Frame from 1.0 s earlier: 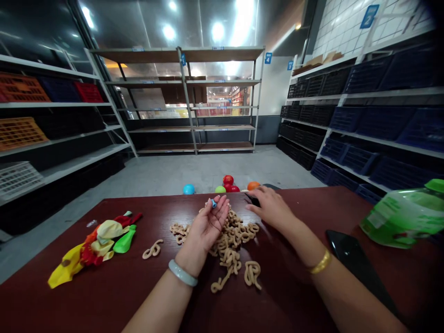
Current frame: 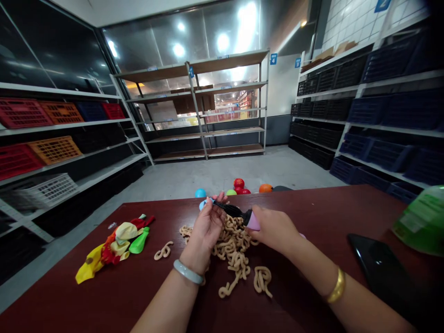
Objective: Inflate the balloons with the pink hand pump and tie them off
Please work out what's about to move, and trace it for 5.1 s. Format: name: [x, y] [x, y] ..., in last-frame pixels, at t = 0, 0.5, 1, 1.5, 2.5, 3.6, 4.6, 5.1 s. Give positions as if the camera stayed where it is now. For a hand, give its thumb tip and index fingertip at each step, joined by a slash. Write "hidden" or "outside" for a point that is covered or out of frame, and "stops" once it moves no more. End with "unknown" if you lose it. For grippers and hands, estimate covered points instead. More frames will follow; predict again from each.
light blue balloon: [204, 204] [210, 204] [207, 202] [210, 204] [183, 194] [178, 196] [153, 198] [192, 199]
pink hand pump: [258, 223] [258, 222] [258, 223] [259, 223] [256, 226] [250, 226] [254, 228] [249, 229]
left hand: [211, 197]/[216, 197] [223, 200]/[224, 199] [216, 198]/[217, 194] [226, 201]/[226, 199] [202, 196]/[201, 195] [201, 196]/[201, 202] [181, 195]/[181, 200] [216, 203]/[217, 209]
right hand: [250, 228]/[256, 218] [251, 228]/[255, 218] [250, 230]/[254, 219] [250, 229]/[255, 218] [246, 232]/[251, 221] [243, 231]/[247, 223] [250, 233]/[252, 224] [246, 234]/[247, 225]

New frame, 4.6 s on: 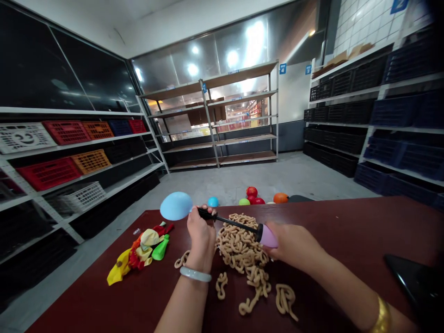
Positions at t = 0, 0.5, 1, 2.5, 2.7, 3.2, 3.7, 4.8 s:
light blue balloon: [176, 206] [211, 208] [183, 205] [210, 205] [192, 204] [205, 206] [179, 204] [172, 206]
left hand: [200, 204]/[200, 208] [234, 213]/[235, 219] [205, 205]/[205, 210] [234, 214]/[236, 220] [219, 208]/[219, 212] [231, 213]/[231, 218] [207, 206]/[208, 211] [203, 205]/[203, 209]

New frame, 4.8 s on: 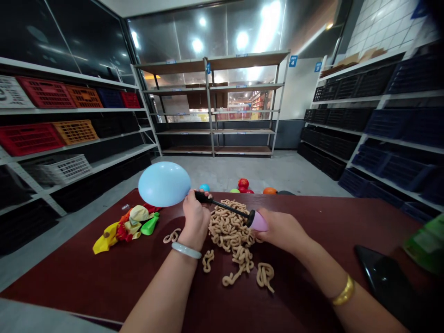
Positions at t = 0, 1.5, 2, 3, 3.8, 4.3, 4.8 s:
light blue balloon: [164, 184] [201, 187] [169, 182] [201, 182] [184, 174] [201, 175] [222, 186]
pink hand pump: [264, 224] [260, 227] [260, 225] hidden [275, 216] [303, 227] [307, 233]
left hand: [196, 187]/[196, 191] [227, 200]/[227, 204] [201, 188]/[202, 191] [229, 200]/[230, 202] [209, 190]/[211, 193] [223, 192]/[222, 192] unknown

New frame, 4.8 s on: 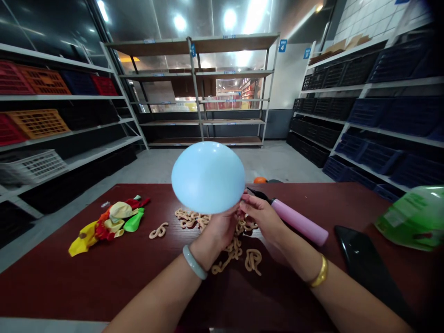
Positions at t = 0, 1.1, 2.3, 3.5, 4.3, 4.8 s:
light blue balloon: [208, 178] [187, 172] [155, 156] [199, 160] [210, 163] [207, 160]
tan curly clip: hidden hidden [210, 197] hidden [205, 189] [209, 191]
right hand: [238, 204]/[235, 205] [238, 201]/[238, 208] [211, 206]/[212, 203] [214, 189]/[213, 191] unknown

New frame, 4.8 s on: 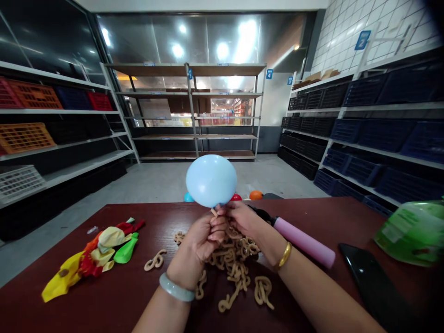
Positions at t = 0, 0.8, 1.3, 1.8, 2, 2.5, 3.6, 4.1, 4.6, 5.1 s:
light blue balloon: [212, 180] [210, 177] [212, 176] [205, 175] [208, 180] [202, 176] [203, 174] [199, 173] [202, 173] [210, 170]
left hand: [225, 214]/[218, 215] [214, 201]/[213, 209] [215, 210]/[218, 211] [218, 210]/[221, 216] [218, 207]/[222, 210] [217, 207]/[221, 205] [215, 207]/[219, 208] [214, 206]/[219, 205] [214, 207]/[218, 207] [215, 207]/[220, 211]
right hand: [220, 210]/[221, 212] [212, 213]/[211, 220] [217, 209]/[215, 210] [224, 206]/[221, 208] [222, 203]/[221, 206] [220, 206]/[220, 207] [216, 205]/[215, 208] stops

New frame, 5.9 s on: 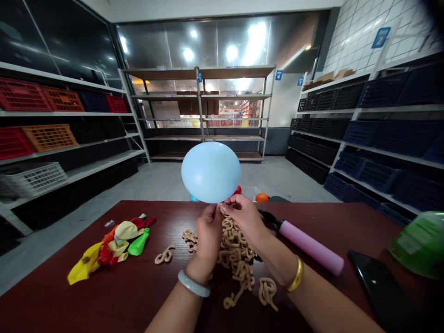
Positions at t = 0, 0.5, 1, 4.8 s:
green balloon: [138, 243] [138, 243] [138, 243] [147, 214]
left hand: [221, 206]/[224, 206] [216, 205]/[221, 207] [217, 205]/[221, 208] [212, 202]/[216, 200]
right hand: [220, 205]/[224, 205] [218, 210]/[223, 210] [221, 202]/[224, 207] [161, 213]/[165, 214]

